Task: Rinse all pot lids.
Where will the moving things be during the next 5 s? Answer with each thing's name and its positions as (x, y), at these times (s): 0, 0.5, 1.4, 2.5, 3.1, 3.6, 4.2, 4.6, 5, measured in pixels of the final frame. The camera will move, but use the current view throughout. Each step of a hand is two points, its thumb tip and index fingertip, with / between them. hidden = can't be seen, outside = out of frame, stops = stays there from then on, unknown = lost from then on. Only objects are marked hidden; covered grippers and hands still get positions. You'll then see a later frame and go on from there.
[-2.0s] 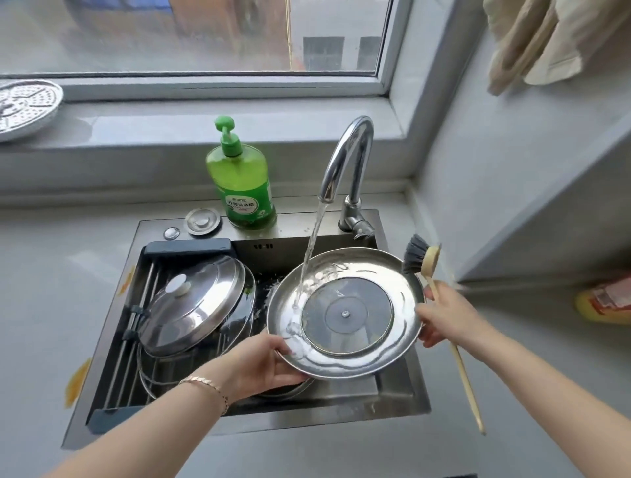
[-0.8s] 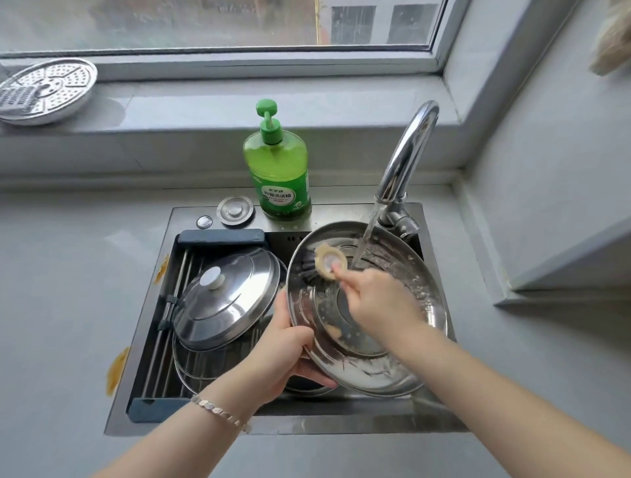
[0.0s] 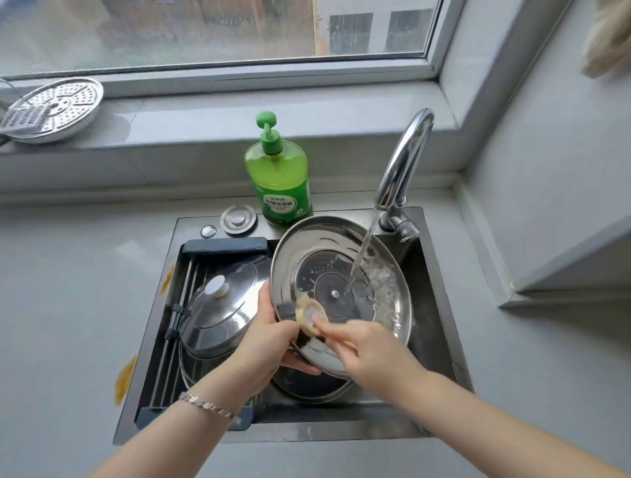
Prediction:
steel lid with glass center and purple knob: (339, 296) (339, 321) (404, 313) (330, 287) (316, 273) (292, 260) (304, 270) (314, 296) (315, 306)
wooden dish brush: (330, 330) (421, 316) (464, 319) (366, 315) (394, 310) (374, 329) (384, 310) (409, 314) (379, 301)
left hand: (306, 333)/(302, 278) (296, 336)/(296, 296) (413, 341)/(397, 349) (292, 238)/(313, 267) (257, 228)/(283, 251) (219, 236)/(247, 248) (241, 222)/(276, 240) (283, 244)/(300, 289) (293, 254)/(303, 299)
right hand: (326, 337)/(304, 315) (415, 317)/(413, 288) (422, 271)/(427, 291) (368, 328)/(347, 282) (387, 314)/(370, 283) (368, 343)/(353, 306) (376, 314)/(362, 285) (385, 292)/(358, 264) (373, 294)/(348, 274)

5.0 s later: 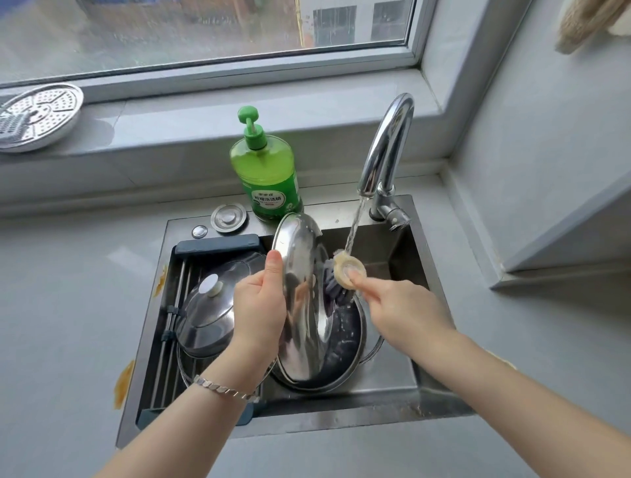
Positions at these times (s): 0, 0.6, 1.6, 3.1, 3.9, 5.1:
steel lid with glass center and purple knob: (306, 296) (320, 282) (348, 283) (343, 306) (268, 254) (220, 296)
wooden dish brush: (370, 288) (420, 356) (422, 337) (474, 345) (422, 357) (382, 341)
left hand: (279, 245)/(294, 290) (237, 254)/(285, 255) (343, 271)/(314, 290) (281, 299)/(293, 285) (195, 245)/(207, 240) (245, 333)/(231, 285)
right hand: (363, 281)/(338, 264) (390, 293)/(387, 319) (402, 295)/(396, 301) (439, 311)/(439, 312) (396, 335)/(391, 330) (363, 331)/(366, 329)

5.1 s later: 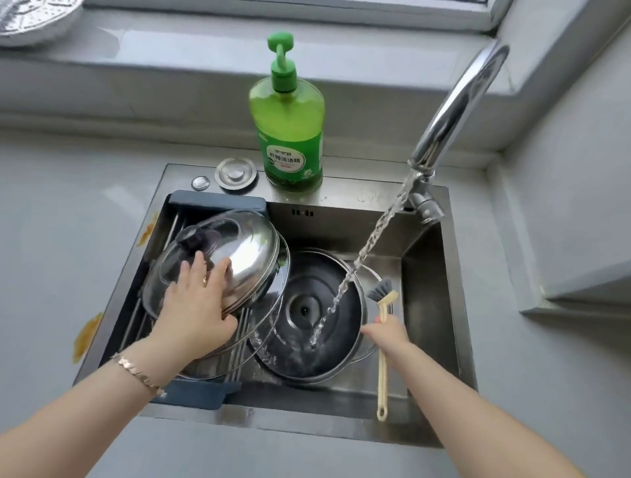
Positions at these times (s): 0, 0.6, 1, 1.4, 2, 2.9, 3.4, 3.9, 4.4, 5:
steel lid with glass center and purple knob: (210, 261) (197, 275) stops
large steel lid with black knob: (306, 313) (315, 320) (412, 322) (384, 328) (327, 289) (361, 324) (406, 346) (335, 309) (338, 300) (339, 273)
wooden dish brush: (383, 345) (381, 320) (547, 361) (545, 391) (378, 335) (499, 396) (498, 355) (412, 286) (365, 256) (425, 233)
left hand: (231, 309)/(224, 251) (261, 299)/(274, 264) (319, 319)/(313, 328) (300, 303)/(312, 319) (260, 272)/(265, 281) (286, 296)/(289, 306) (443, 406)/(416, 343) (289, 250)/(302, 291) (294, 217)/(289, 269) (288, 213)/(275, 268)
right hand: (363, 330)/(367, 328) (353, 311)/(368, 305) (502, 340)/(522, 325) (496, 356)/(524, 365) (378, 332)/(354, 307) (449, 336)/(463, 356) (460, 329)/(478, 330) (403, 293)/(387, 265) (361, 265)/(341, 238) (421, 235)/(413, 223)

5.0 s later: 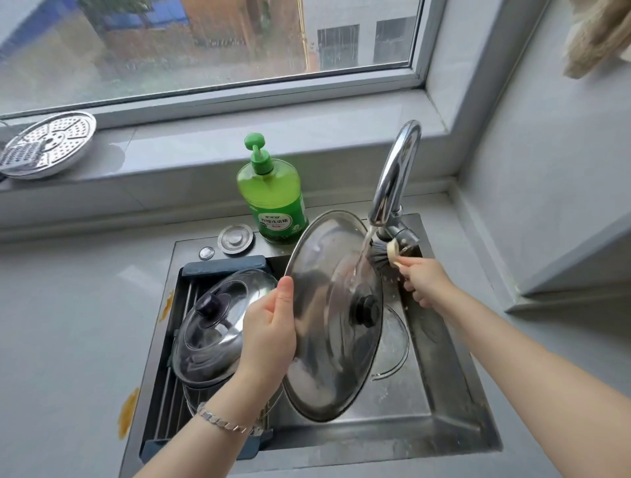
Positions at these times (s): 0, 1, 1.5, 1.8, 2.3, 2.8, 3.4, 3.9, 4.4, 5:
large steel lid with black knob: (333, 313) (345, 300) (352, 327) (285, 323) (180, 308) (155, 289) (162, 276) (163, 252) (157, 307) (157, 307)
glass lid with black knob: (390, 343) (390, 343) (390, 343) (390, 343) (390, 343) (390, 343) (390, 343) (390, 343) (338, 330) (337, 345)
wooden dish brush: (402, 261) (460, 326) (472, 368) (432, 399) (417, 381) (407, 389) (403, 393) (399, 385) (388, 379) (446, 377)
left hand: (283, 276)/(280, 322) (245, 302)/(273, 305) (249, 309)/(268, 315) (213, 255)/(211, 292) (166, 199)/(114, 243) (140, 244)/(121, 260) (160, 285)/(137, 266) (169, 298)/(160, 258) (309, 334)/(319, 332) (331, 335)/(333, 340)
right hand: (399, 264)/(391, 254) (435, 284)/(438, 295) (440, 327)/(448, 337) (402, 373)/(398, 372) (397, 376)/(394, 375) (385, 380)/(388, 383) (386, 390)/(385, 388) (384, 379)/(386, 378) (371, 365)/(378, 365) (415, 361)/(419, 347)

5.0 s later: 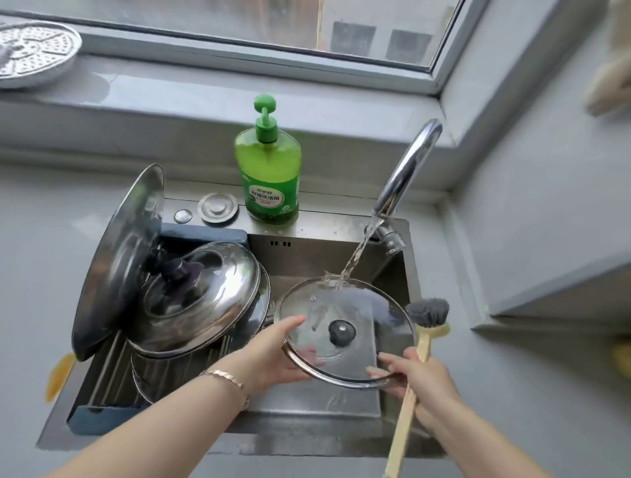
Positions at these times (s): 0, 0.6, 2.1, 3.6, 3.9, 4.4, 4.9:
glass lid with black knob: (343, 332) (327, 322) (325, 324) (320, 301) (321, 298) (316, 298) (312, 286)
wooden dish brush: (414, 384) (362, 307) (445, 343) (467, 347) (429, 353) (349, 366) (349, 366)
chrome faucet handle: (392, 241) (392, 241) (392, 241) (392, 241) (392, 241) (395, 239) (389, 223)
left hand: (306, 324)/(306, 330) (291, 351)/(295, 289) (307, 292)/(320, 307) (307, 256)/(317, 270) (310, 252)/(320, 267) (301, 250)/(312, 266) (317, 246)/(318, 270)
right hand: (386, 364)/(393, 350) (360, 315)/(330, 294) (416, 288)/(412, 274) (456, 326)/(466, 321) (398, 267)/(415, 242) (385, 253)/(375, 248) (382, 239)/(377, 227)

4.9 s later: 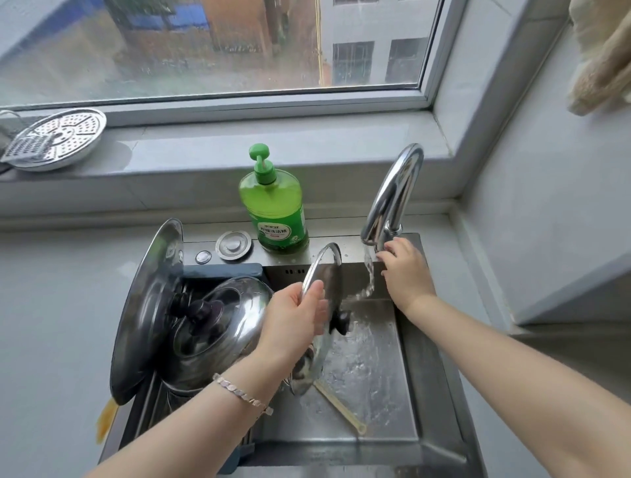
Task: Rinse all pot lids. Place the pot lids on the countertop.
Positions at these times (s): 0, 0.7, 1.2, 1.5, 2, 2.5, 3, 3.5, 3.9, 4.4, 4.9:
large steel lid with black knob: (149, 309) (149, 309) (149, 309) (149, 309) (149, 309) (149, 309) (149, 309) (134, 281) outside outside outside
glass lid with black knob: (318, 317) (315, 345) (307, 334) (329, 333) (338, 366) (280, 365) (138, 364) (195, 353) (86, 337) outside outside
wooden dish brush: (330, 396) (332, 400) (346, 372) (400, 374) (479, 346) (469, 347) (469, 347) (469, 347) hidden hidden hidden
chrome faucet handle: (394, 242) (402, 260) (402, 260) (402, 260) (402, 260) (402, 260) (402, 260) (402, 260) (402, 260) hidden hidden
left hand: (317, 279)/(321, 301) (314, 321)/(309, 347) (307, 316)/(303, 340) (329, 302)/(326, 327) (329, 314)/(341, 335) (250, 283)/(266, 312) (70, 279)/(110, 323) (108, 316)/(120, 313) outside outside outside
right hand: (387, 260)/(381, 249) (346, 409)/(350, 403) (363, 391)/(363, 390) (414, 381)/(407, 379) (491, 380)/(488, 367) (349, 318)/(347, 308) (176, 330)/(194, 343) (213, 321)/(223, 341) (74, 296)/(99, 308) outside outside

